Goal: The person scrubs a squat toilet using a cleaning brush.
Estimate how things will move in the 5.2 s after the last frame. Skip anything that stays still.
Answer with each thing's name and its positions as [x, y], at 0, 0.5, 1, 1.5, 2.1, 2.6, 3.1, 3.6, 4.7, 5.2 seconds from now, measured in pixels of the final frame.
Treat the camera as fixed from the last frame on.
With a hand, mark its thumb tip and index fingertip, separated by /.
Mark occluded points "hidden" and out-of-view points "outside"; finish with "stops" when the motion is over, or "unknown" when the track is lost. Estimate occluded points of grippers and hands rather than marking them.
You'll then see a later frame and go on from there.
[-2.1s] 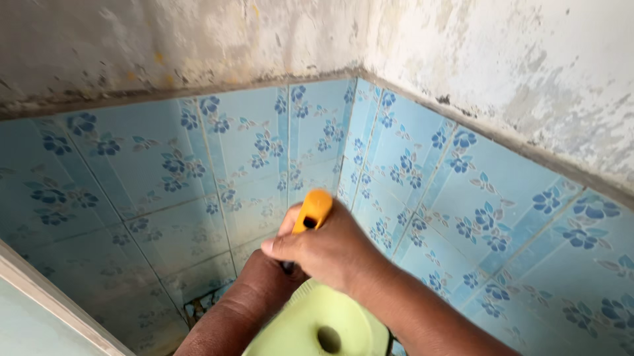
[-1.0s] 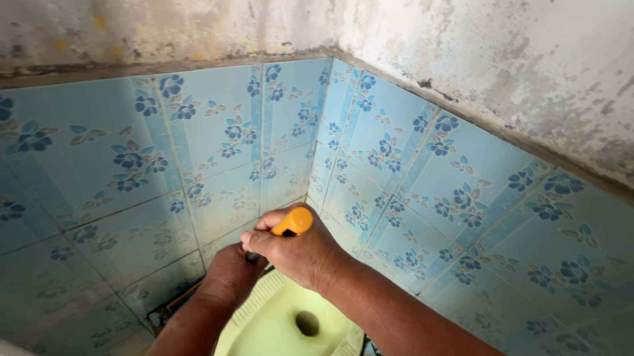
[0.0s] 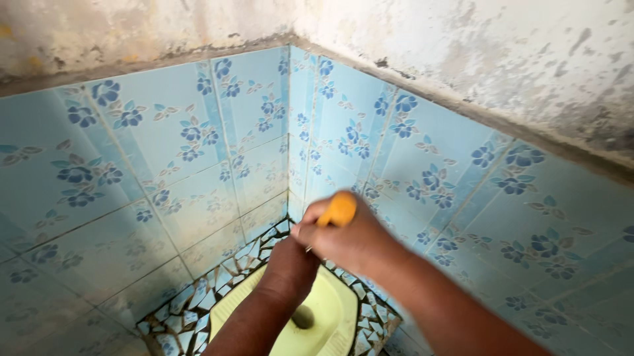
long cleaning brush with orange handle: [333, 214] [386, 208] [345, 201] [251, 201] [245, 208] [225, 191] [242, 178] [275, 234] [361, 145] [247, 186]
left hand: [319, 243]/[323, 240] [357, 224]/[359, 213] [301, 240]/[306, 238] [275, 249]/[257, 250] [240, 258]/[230, 267] [237, 239]/[236, 238] [271, 245]/[269, 236] [275, 226]/[288, 232] [358, 221]/[346, 220] [279, 256]/[267, 255]
right hand: [296, 230]/[301, 234] [355, 216]/[363, 224] [311, 226]/[320, 232] [184, 178]/[223, 225] [181, 233]/[196, 250] [150, 223]/[169, 233] [185, 206]/[206, 228] [239, 252]/[256, 262] [336, 157]/[353, 176] [195, 213]/[218, 234]

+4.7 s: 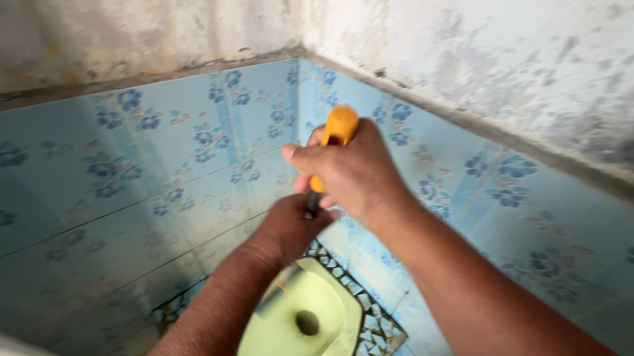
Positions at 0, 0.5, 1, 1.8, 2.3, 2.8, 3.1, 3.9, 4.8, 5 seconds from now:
long cleaning brush with orange handle: [330, 143] [221, 180] [197, 210] [186, 161] [206, 201] [190, 246] [202, 229] [221, 220] [178, 260] [182, 187]
left hand: [333, 217]/[325, 217] [250, 245]/[245, 246] [202, 243]/[207, 243] [191, 219]/[188, 224] [245, 295]/[226, 313] [196, 274]/[190, 283] [230, 309]/[220, 322] [222, 274]/[225, 275] [222, 283]/[223, 285] [201, 267]/[202, 270]
right hand: [293, 152]/[310, 170] [164, 200]/[185, 220] [117, 226]/[133, 242] [93, 166]/[123, 198] [112, 210]/[146, 239] [75, 255]/[120, 284] [97, 258]/[135, 287] [112, 240]/[134, 269] [53, 317]/[99, 307] [28, 228]/[91, 243]

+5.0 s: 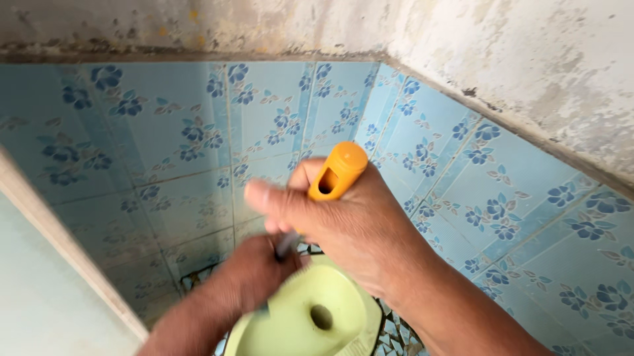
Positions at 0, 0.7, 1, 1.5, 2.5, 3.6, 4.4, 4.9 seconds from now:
long cleaning brush with orange handle: [327, 185] [314, 251] [315, 223] [289, 268] [337, 268] [481, 237] [354, 257] [302, 214]
left hand: [306, 262]/[298, 264] [317, 308]/[310, 307] [324, 289]/[292, 307] [282, 288]/[281, 278] [324, 275]/[322, 274] [476, 276]/[472, 261] [346, 302]/[330, 304] [296, 246]/[277, 250]
right hand: [257, 203]/[291, 225] [246, 287]/[280, 300] [268, 204]/[294, 235] [247, 289]/[270, 291] [295, 271]/[305, 281] [450, 248]/[468, 262] [315, 280]/[329, 294] [256, 223]/[274, 237]

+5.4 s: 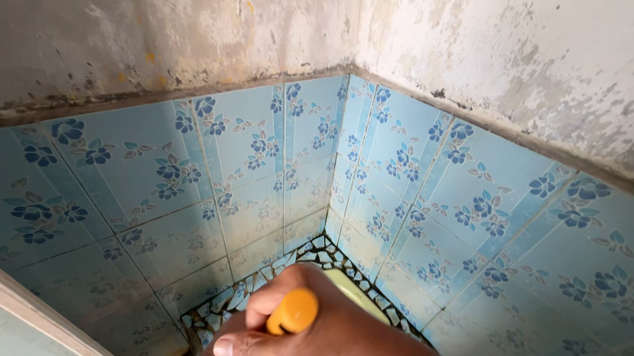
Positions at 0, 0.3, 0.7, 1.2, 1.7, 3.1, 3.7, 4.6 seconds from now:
long cleaning brush with orange handle: [288, 314] [313, 215] [279, 227] [286, 217] [388, 284] [402, 228] [345, 335] [300, 294]
left hand: [300, 317]/[283, 315] [333, 316]/[313, 310] [292, 276]/[290, 264] [312, 273]/[301, 251] outside [384, 354]/[374, 355] [318, 340]/[315, 350] [287, 304]/[286, 295]
right hand: [225, 348]/outside [250, 226]/[288, 277] [228, 243]/[261, 267] [252, 254]/[280, 270] [329, 340]/outside [316, 262]/[359, 312] [273, 354]/outside [274, 320]/[306, 316]

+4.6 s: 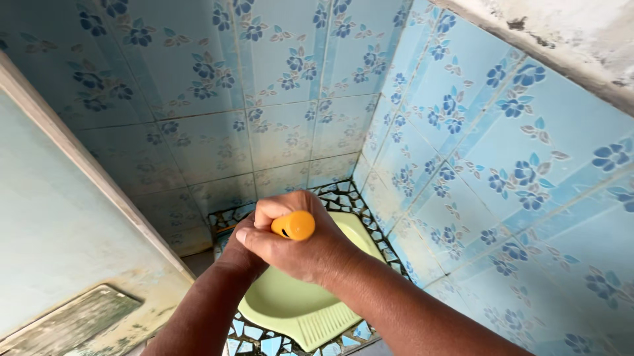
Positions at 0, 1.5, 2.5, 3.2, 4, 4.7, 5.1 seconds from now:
long cleaning brush with orange handle: [289, 226] [278, 120] [277, 134] [321, 192] [401, 259] [407, 226] [350, 245]
left hand: [282, 235]/[283, 227] [281, 180]/[277, 180] [279, 189]/[275, 187] [299, 222]/[296, 219] [378, 230]/[389, 237] [388, 221]/[388, 222] [346, 240]/[343, 242]
right hand: [245, 237]/[276, 241] [225, 141]/[238, 148] [230, 152]/[245, 161] [273, 194]/[288, 208] [376, 242]/[376, 237] [374, 212]/[380, 217] [313, 239]/[325, 244]

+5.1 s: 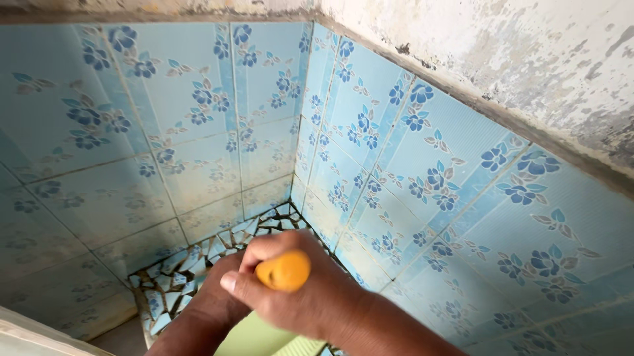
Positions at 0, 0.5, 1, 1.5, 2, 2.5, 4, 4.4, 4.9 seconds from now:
long cleaning brush with orange handle: [278, 273] [262, 217] [298, 253] [371, 253] [414, 202] [304, 267] [257, 197] [214, 268] [192, 196]
left hand: [277, 267]/[276, 268] [235, 243]/[232, 237] [264, 278]/[265, 273] [345, 243]/[342, 244] [369, 247]/[367, 244] [271, 280]/[271, 281] [261, 208]/[265, 216] [238, 242]/[245, 247] [221, 228]/[225, 223]
right hand: [227, 284]/[245, 284] [201, 227]/[209, 234] [234, 268]/[239, 276] [344, 248]/[347, 252] [361, 209]/[371, 231] [240, 278]/[253, 286] [187, 207]/[212, 220] [174, 257]/[187, 262] [114, 233]/[140, 239]

